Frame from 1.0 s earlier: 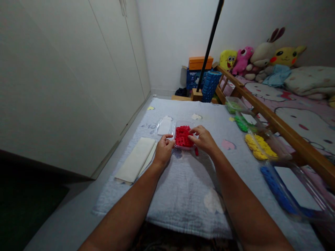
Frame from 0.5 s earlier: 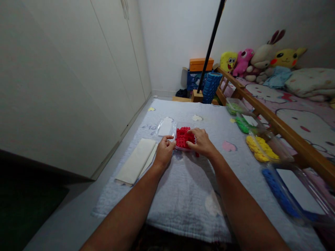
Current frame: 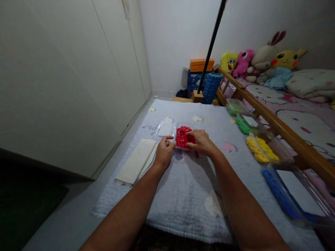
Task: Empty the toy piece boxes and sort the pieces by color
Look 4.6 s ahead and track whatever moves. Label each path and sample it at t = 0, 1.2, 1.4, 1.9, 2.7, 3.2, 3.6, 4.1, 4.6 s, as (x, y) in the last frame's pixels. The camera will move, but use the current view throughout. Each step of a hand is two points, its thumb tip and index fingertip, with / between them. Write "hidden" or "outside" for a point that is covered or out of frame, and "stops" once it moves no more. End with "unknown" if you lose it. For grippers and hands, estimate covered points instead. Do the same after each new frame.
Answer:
right hand: (187, 144)/(185, 137) (187, 141)/(183, 135) (199, 137)/(196, 136) (201, 151)/(202, 154) (198, 132)/(197, 133) (203, 139)/(200, 138) stops

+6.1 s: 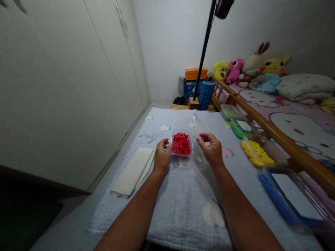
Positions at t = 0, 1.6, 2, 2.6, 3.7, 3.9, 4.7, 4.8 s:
clear box of red pieces: (181, 144) (181, 146) (181, 146) (181, 146) (182, 145) (200, 134) (216, 126) (216, 125)
small clear lid with white label: (199, 134) (181, 141) (181, 141) (181, 141) (182, 139) (201, 130) (217, 123) (217, 122)
right hand: (198, 138)/(199, 137) (191, 147)/(191, 145) (190, 147)/(190, 145) (189, 148)/(190, 145) (193, 150)/(194, 146) (210, 141)/(211, 138) (217, 129)/(217, 130) (217, 130)/(217, 130)

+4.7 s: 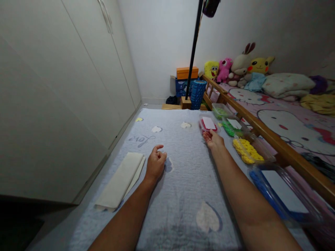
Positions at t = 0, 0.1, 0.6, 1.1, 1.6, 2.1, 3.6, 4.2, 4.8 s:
clear box of red pieces: (208, 126) (208, 125) (209, 120) stops
small clear lid with white label: (208, 123) (209, 122) (210, 117) stops
clear box for blue pieces: (280, 196) (280, 196) (280, 196) (280, 196) (280, 196) (280, 196) (297, 204) (226, 178) (196, 159)
large clear lid with white label: (284, 191) (284, 191) (284, 191) (284, 191) (284, 191) (284, 191) (293, 195) (222, 168) (196, 151)
bunch of blue toy pieces: (267, 193) (267, 193) (267, 193) (267, 193) (267, 193) (267, 193) (295, 212) (227, 182) (190, 157)
left hand: (166, 153)/(164, 148) (166, 153)/(164, 148) (166, 153)/(165, 148) (166, 154)/(165, 149) (166, 154)/(166, 150) (167, 154)/(167, 151) (167, 155)/(169, 153) (168, 155)/(169, 153) (172, 158)/(173, 155)
right hand: (209, 129)/(209, 130) (209, 129)/(209, 129) (212, 124)/(212, 123) (212, 121)/(211, 120) (208, 132)/(210, 130) (204, 150)/(206, 149) (258, 174)/(249, 166) (200, 159)/(193, 156) (190, 160)/(199, 144)

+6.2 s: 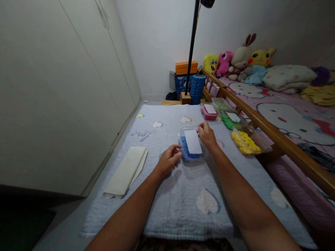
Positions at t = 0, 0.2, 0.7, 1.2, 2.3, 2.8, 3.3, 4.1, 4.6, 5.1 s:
clear box for blue pieces: (192, 147) (189, 148) (185, 151) (184, 151) (177, 148) (170, 146) (169, 143) (174, 139) (186, 135) (181, 123)
large clear lid with white label: (193, 142) (190, 143) (186, 145) (185, 144) (179, 142) (197, 141) (198, 142) (207, 136) (210, 133) (212, 131)
bunch of blue toy pieces: (188, 150) (185, 150) (182, 153) (180, 153) (172, 151) (168, 147) (169, 145) (179, 132) (193, 142) (193, 142)
left hand: (182, 154)/(181, 149) (180, 151)/(178, 150) (175, 147)/(173, 150) (174, 147)/(171, 148) (168, 144)/(163, 147) (161, 141)/(157, 146) (164, 144)/(157, 140) (172, 132)/(173, 128) (194, 137)/(195, 139) (180, 128)/(184, 124)
right hand: (199, 128)/(197, 127) (195, 129)/(194, 129) (193, 139)/(195, 139) (194, 137)/(195, 137) (192, 138)/(194, 134) (206, 134)/(207, 131) (210, 144)/(211, 139) (217, 140)/(217, 135) (219, 139)/(219, 134) (219, 139)/(219, 133)

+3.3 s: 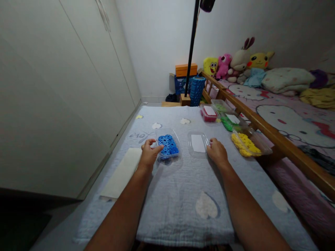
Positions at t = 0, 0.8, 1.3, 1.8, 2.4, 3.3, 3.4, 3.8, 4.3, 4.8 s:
clear box for blue pieces: (168, 145) (174, 140) (187, 137) (181, 124) (178, 140) (178, 146) (176, 145) (175, 144) (177, 141) (177, 141)
large clear lid with white label: (198, 144) (207, 138) (210, 134) (212, 133) (188, 135) (178, 138) (176, 138) (175, 138) (177, 137) (177, 136)
bunch of blue toy pieces: (167, 146) (178, 133) (191, 143) stops
left hand: (162, 146)/(156, 142) (171, 133)/(173, 129) (194, 139)/(194, 141) (179, 130)/(183, 125) (168, 140)/(165, 138) (170, 144)/(166, 142) (168, 143)/(164, 142) (168, 143)/(164, 142) (170, 142)/(165, 146) (171, 144)/(165, 147)
right hand: (210, 146)/(210, 141) (217, 142)/(217, 137) (219, 141)/(219, 136) (219, 140)/(219, 135) (199, 141)/(199, 136) unknown

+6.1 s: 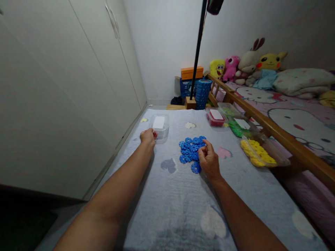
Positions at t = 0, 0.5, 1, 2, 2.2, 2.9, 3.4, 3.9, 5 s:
clear box for blue pieces: (159, 128) (152, 124) (152, 124) stops
large clear lid with white label: (159, 123) (153, 120) (152, 119) (150, 117) stops
clear box of yellow pieces: (261, 153) (261, 153) (261, 153) (251, 151) (227, 153) (218, 158) (216, 162) (213, 164) (189, 148)
plain clear lid: (266, 150) (266, 150) (266, 150) (260, 149) (231, 151) (220, 154) (217, 156) (217, 156) (220, 155)
right hand: (200, 149)/(201, 140) (201, 150)/(200, 142) (205, 148)/(203, 141) (248, 152)/(244, 148) (220, 155)/(219, 150) (222, 142)/(222, 139) (224, 140)/(222, 138) (222, 139)/(222, 136) (231, 147)/(233, 142)

